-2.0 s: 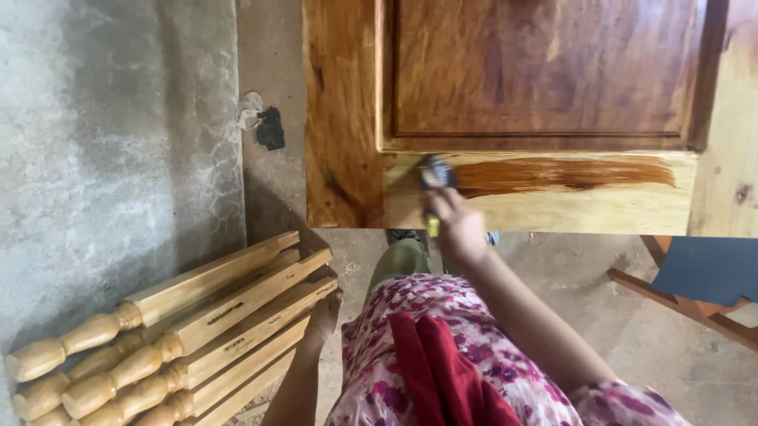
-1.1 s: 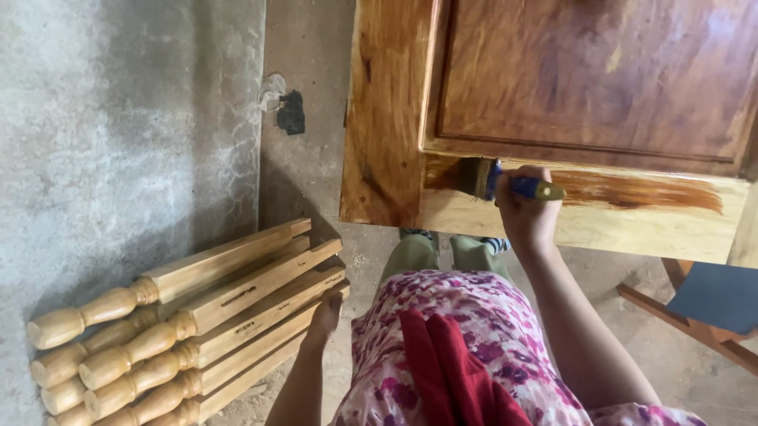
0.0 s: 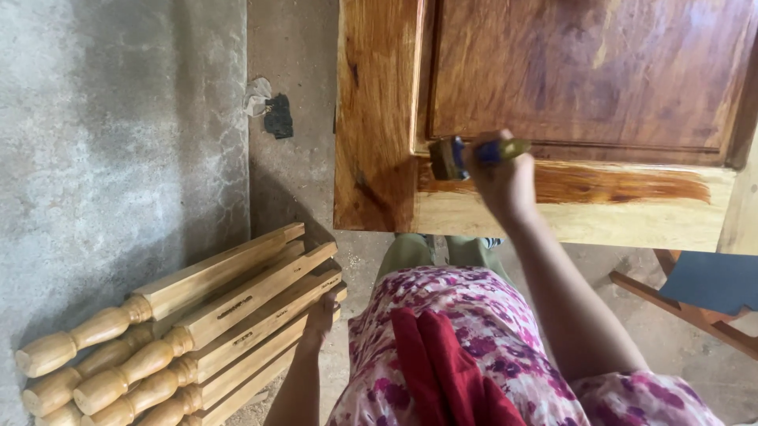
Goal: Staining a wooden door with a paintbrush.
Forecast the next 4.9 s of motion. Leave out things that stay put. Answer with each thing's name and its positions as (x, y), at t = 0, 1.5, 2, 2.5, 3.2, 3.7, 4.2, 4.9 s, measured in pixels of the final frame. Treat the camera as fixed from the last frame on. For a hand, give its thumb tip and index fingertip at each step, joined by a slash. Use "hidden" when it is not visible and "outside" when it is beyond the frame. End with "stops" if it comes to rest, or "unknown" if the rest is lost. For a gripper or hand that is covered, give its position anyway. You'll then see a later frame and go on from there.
blue-handled paintbrush: (471, 155) (587, 176) outside (598, 189) (581, 215) (719, 237) (637, 222) (645, 225)
left hand: (333, 291)/(336, 296) (318, 285)/(326, 290) (313, 293)/(320, 298) (329, 290)/(335, 294) (344, 301)/(351, 302) (340, 297)/(346, 299) (323, 294)/(330, 298) (313, 294)/(322, 297)
right hand: (469, 150)/(479, 148) (584, 178)/(595, 171) (753, 196)/outside (597, 197)/(608, 187) (578, 216)/(583, 210) (710, 232)/(739, 235) (628, 225)/(635, 222) (647, 224)/(638, 229)

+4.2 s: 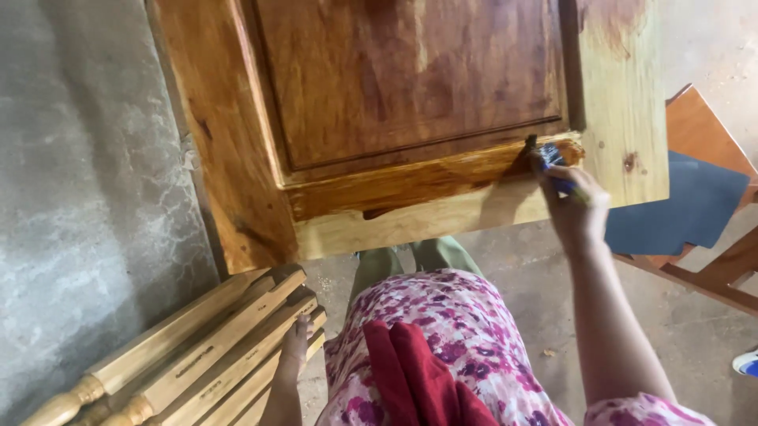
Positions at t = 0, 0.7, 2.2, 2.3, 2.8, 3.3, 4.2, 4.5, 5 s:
blue-handled paintbrush: (557, 172) (564, 173) (381, 246) (391, 237) (400, 206) (396, 211) (430, 233) (391, 253) (436, 242)
left hand: (300, 315)/(312, 317) (292, 317)/(304, 318) (298, 313)/(304, 311) (296, 314)/(303, 312) (297, 309)/(306, 310) (296, 312)/(304, 310) (295, 310)/(304, 312) (296, 307)/(305, 310) (289, 308)/(298, 309)
right hand: (550, 177)/(554, 173) (565, 172)/(558, 179) (377, 257)/(371, 247) (382, 241)/(380, 239) (394, 206)/(399, 204) (386, 206)/(389, 201) (424, 237)/(421, 236) (388, 256)/(384, 254) (438, 243)/(435, 238)

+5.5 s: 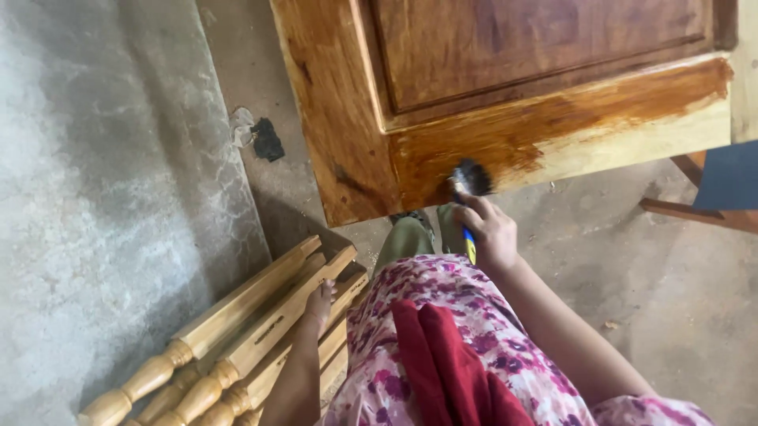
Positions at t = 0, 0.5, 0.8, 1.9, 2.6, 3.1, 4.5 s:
blue-handled paintbrush: (468, 207) (567, 183) (517, 153) (431, 92) (450, 91) (475, 69) (474, 33)
left hand: (326, 280)/(334, 282) (324, 276)/(331, 281) (330, 280)/(336, 283) (342, 296)/(350, 294) (340, 298)/(350, 299) stops
right hand: (454, 221)/(451, 213) (567, 184)/(566, 183) (525, 156)/(517, 153) (427, 101)/(433, 102) (445, 89)/(452, 85) (464, 71)/(473, 67) (461, 34)/(473, 32)

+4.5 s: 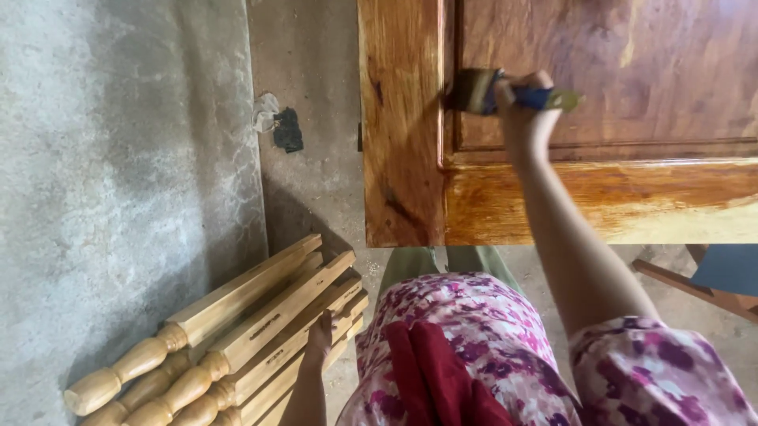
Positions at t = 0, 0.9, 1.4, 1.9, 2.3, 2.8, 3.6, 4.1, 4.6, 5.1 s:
blue-handled paintbrush: (509, 95) (479, 92) (399, 126) (380, 129) (394, 65) (386, 96) (409, 82) (404, 137) outside outside
left hand: (326, 310)/(336, 312) (325, 317)/(334, 317) (333, 322)/(343, 321) (339, 345)/(351, 345) (346, 353)/(355, 349) (353, 358)/(365, 356) (347, 350)/(361, 350) (348, 349)/(361, 349) (354, 359)/(361, 351) (367, 356)/(379, 351)
right hand: (497, 92)/(509, 94) (479, 82)/(480, 84) (385, 122)/(393, 117) (367, 111)/(367, 124) (382, 55)/(391, 58) (375, 75)/(384, 84) (397, 69)/(401, 75) (394, 123)/(402, 127) outside outside

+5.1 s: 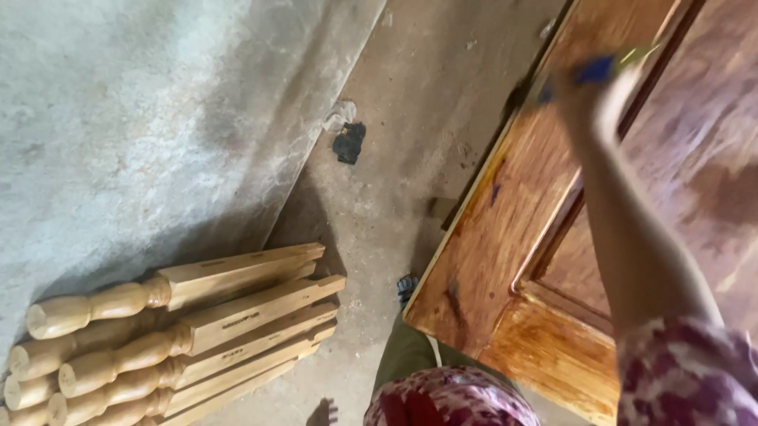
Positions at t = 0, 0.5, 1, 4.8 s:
blue-handled paintbrush: (574, 77) (587, 56) (500, 200) (531, 260)
left hand: (320, 388)/(332, 388) (320, 396)/(331, 399) (308, 392)/(319, 395) (351, 378)/(361, 381)
right hand: (563, 70)/(582, 61) (592, 38)/(595, 37) (491, 182)/(494, 197) (521, 256)/(529, 259)

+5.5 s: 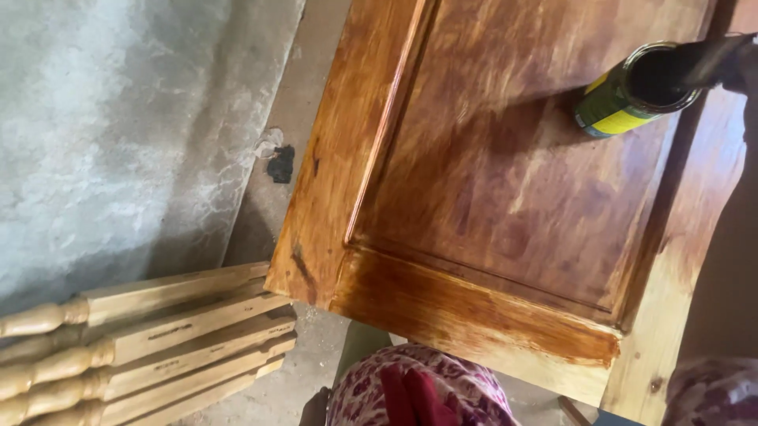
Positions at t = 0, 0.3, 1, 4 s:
blue-handled paintbrush: (615, 112) (693, 68) (678, 61) (702, 57)

